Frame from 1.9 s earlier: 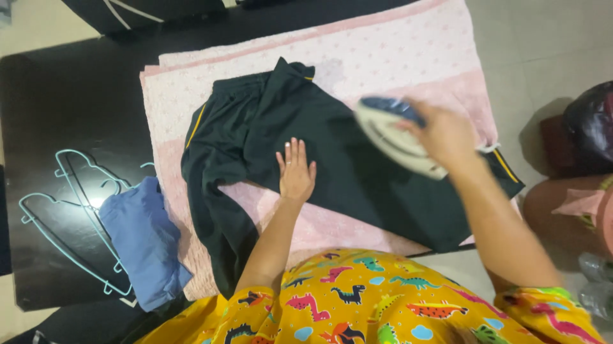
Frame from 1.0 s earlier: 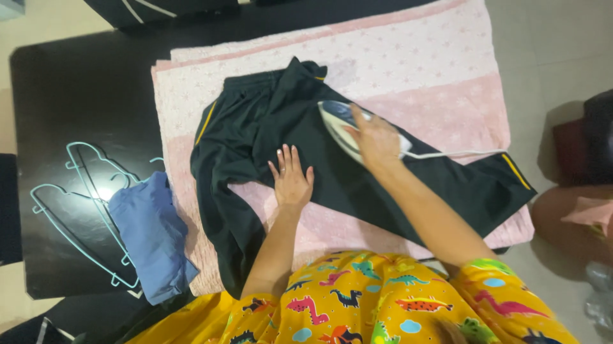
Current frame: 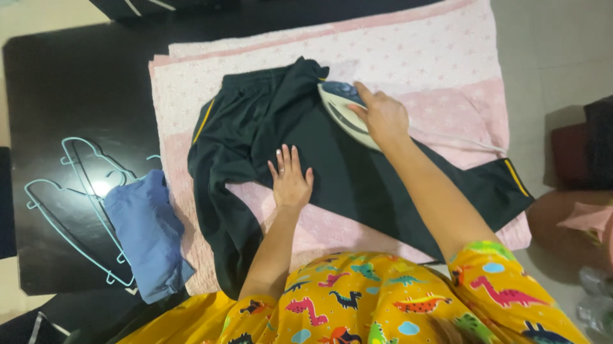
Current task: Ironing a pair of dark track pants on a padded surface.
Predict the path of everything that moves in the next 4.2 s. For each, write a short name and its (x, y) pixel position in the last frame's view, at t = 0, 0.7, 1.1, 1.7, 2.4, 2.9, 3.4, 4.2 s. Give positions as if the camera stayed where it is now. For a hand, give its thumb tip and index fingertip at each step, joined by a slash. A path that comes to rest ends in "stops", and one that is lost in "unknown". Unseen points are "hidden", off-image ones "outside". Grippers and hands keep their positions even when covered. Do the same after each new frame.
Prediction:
white and blue steam iron: (353, 115) (362, 111) (361, 140) (374, 145) (369, 123) (399, 151) (381, 130) (352, 137)
dark track pants with yellow stripes: (306, 146) (306, 146) (306, 146) (309, 147) (309, 139) (313, 141) (306, 140) (301, 134)
left hand: (310, 169)/(292, 146) (309, 169)/(292, 147) (308, 168)/(292, 145) (318, 86)/(323, 75) (308, 54)/(295, 54) (335, 80)/(328, 69) (305, 74)/(295, 76) (289, 139)/(277, 117)
right hand: (350, 107)/(356, 82) (357, 100)/(366, 77) (352, 131)/(364, 109) (371, 144)/(385, 121) (364, 122)/(374, 98) (397, 153)/(411, 130) (374, 130)/(386, 107) (342, 137)/(348, 112)

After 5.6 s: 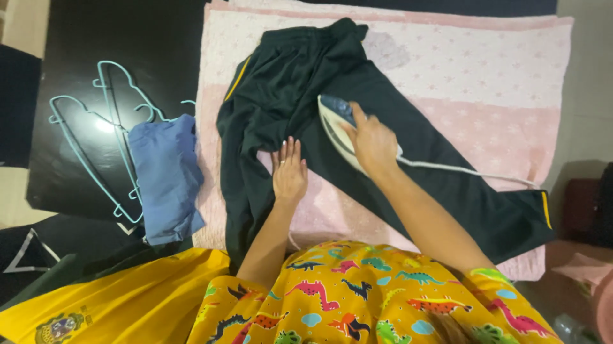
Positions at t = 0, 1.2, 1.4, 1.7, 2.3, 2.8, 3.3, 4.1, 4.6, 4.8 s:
white and blue steam iron: (351, 134) (351, 178) (348, 177) (331, 161) (430, 198) (419, 166) (447, 145) (406, 115) (423, 137) (420, 131)
left hand: (304, 160)/(296, 141) (286, 161)/(275, 141) (285, 162)/(274, 142) (283, 162)/(271, 143) (314, 164)/(302, 140) (359, 178)/(361, 152) (363, 180)/(363, 152) (358, 177)/(359, 152) stops
right hand: (341, 125)/(352, 104) (342, 179)/(345, 154) (339, 179)/(343, 154) (321, 159)/(325, 136) (432, 196)/(452, 178) (421, 159)/(441, 141) (450, 135)/(474, 119) (398, 102)/(414, 84) (421, 128)/(436, 109) (420, 122)/(437, 104)

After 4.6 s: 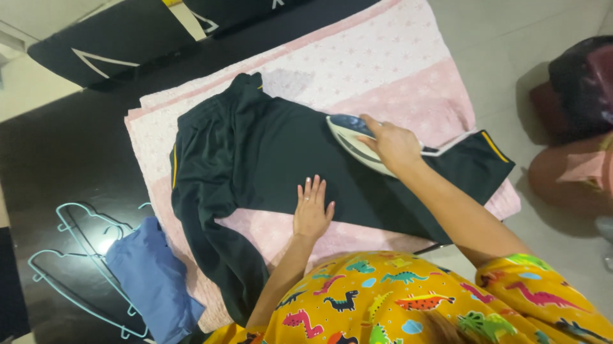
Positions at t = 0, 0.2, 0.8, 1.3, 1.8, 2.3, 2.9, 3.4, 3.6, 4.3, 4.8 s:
white and blue steam iron: (366, 143) (362, 139) (382, 147) (377, 102) (385, 102) stops
dark track pants with yellow stripes: (279, 159) (279, 159) (279, 159) (279, 159) (277, 151) (270, 168) (267, 177) (274, 181) (279, 180) stops
left hand: (332, 203)/(322, 181) (332, 204)/(322, 181) (339, 212)/(329, 183) (324, 215)/(334, 192) (278, 188)/(289, 170) (208, 204)/(210, 186) (293, 206)/(298, 173) (251, 140)/(246, 133) (259, 133)/(252, 117) (331, 185)/(318, 159) (327, 190)/(315, 164)
right hand: (359, 139)/(364, 117) (356, 133)/(362, 112) (375, 140)/(382, 117) (371, 94)/(379, 69) (335, 214)/(339, 173) (343, 211)/(329, 194) (388, 200)/(377, 184) (431, 205)/(425, 204) (435, 210)/(424, 205) (431, 180)/(435, 175) (454, 183)/(479, 160)

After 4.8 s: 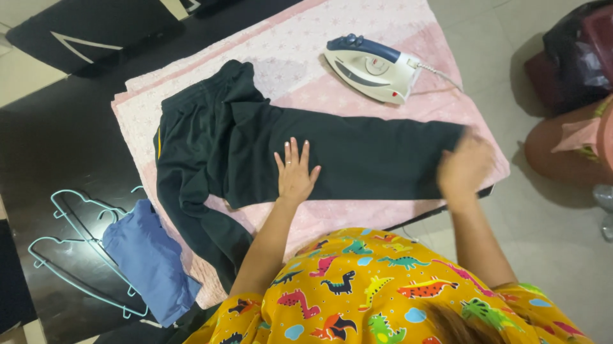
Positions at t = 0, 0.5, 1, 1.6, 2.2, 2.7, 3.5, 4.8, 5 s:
white and blue steam iron: (371, 69) (371, 69) (371, 69) (367, 72) (317, 144) (316, 123) (290, 112) (360, 132) (335, 118)
left hand: (319, 167)/(305, 141) (298, 168)/(281, 146) (298, 169)/(281, 147) (300, 169)/(282, 146) (280, 168)/(261, 150) (281, 170)/(262, 150) (289, 168)/(271, 148) stops
right hand: (446, 153)/(471, 128) (345, 139)/(349, 116) (340, 114)/(339, 94) (376, 66)/(373, 43) (311, 146)/(304, 123) (313, 123)/(308, 100) (287, 108)/(281, 84) (361, 127)/(360, 104) (331, 111)/(330, 89)

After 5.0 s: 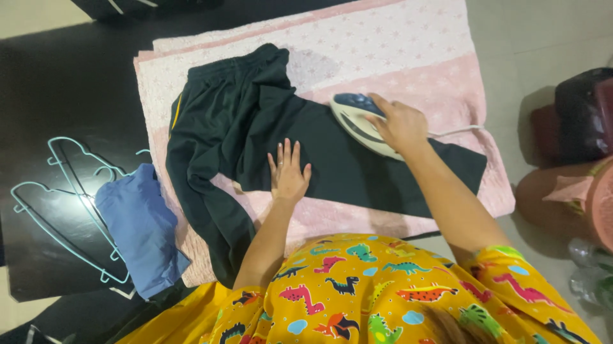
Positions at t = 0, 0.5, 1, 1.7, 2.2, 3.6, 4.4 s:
white and blue steam iron: (371, 125) (345, 163) (315, 137) (315, 162) (314, 175) (419, 136) (413, 133)
left hand: (309, 166)/(296, 142) (283, 168)/(263, 149) (275, 170)/(262, 152) (264, 175)/(255, 157) (255, 173)/(244, 159) (334, 172)/(330, 148) (332, 172)/(328, 149)
right hand: (367, 117)/(371, 95) (338, 164)/(337, 141) (304, 129)/(307, 105) (306, 160)/(306, 138) (306, 182)/(301, 160) (420, 127)/(439, 110) (413, 122)/(431, 104)

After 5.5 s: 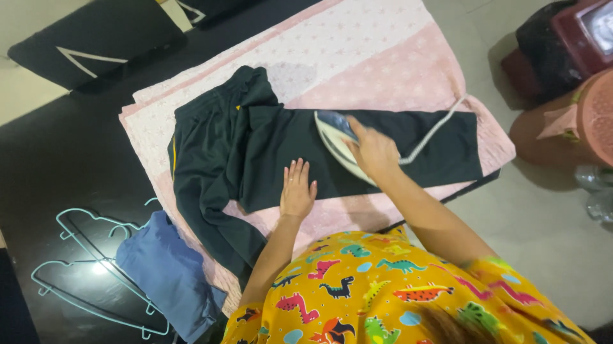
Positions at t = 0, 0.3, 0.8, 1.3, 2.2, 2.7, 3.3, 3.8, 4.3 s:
white and blue steam iron: (351, 145) (347, 159) (335, 136) (384, 162) (408, 154) (417, 172) (411, 163) (422, 166) (416, 176)
dark track pants with yellow stripes: (281, 158) (281, 158) (281, 158) (281, 158) (281, 158) (281, 158) (281, 158) (275, 167) (256, 178)
left hand: (314, 182)/(306, 163) (314, 182)/(306, 164) (306, 181)/(296, 161) (313, 182)/(302, 161) (312, 182)/(302, 160) (311, 182)/(300, 159) (340, 156)/(333, 131) (363, 132)/(358, 116) (316, 152)/(304, 147)
right hand: (345, 140)/(349, 117) (344, 158)/(347, 135) (328, 128)/(333, 105) (384, 161)/(392, 138) (408, 149)/(421, 129) (417, 169)/(429, 148) (408, 162)/(418, 139) (416, 168)/(423, 144) (419, 181)/(423, 156)

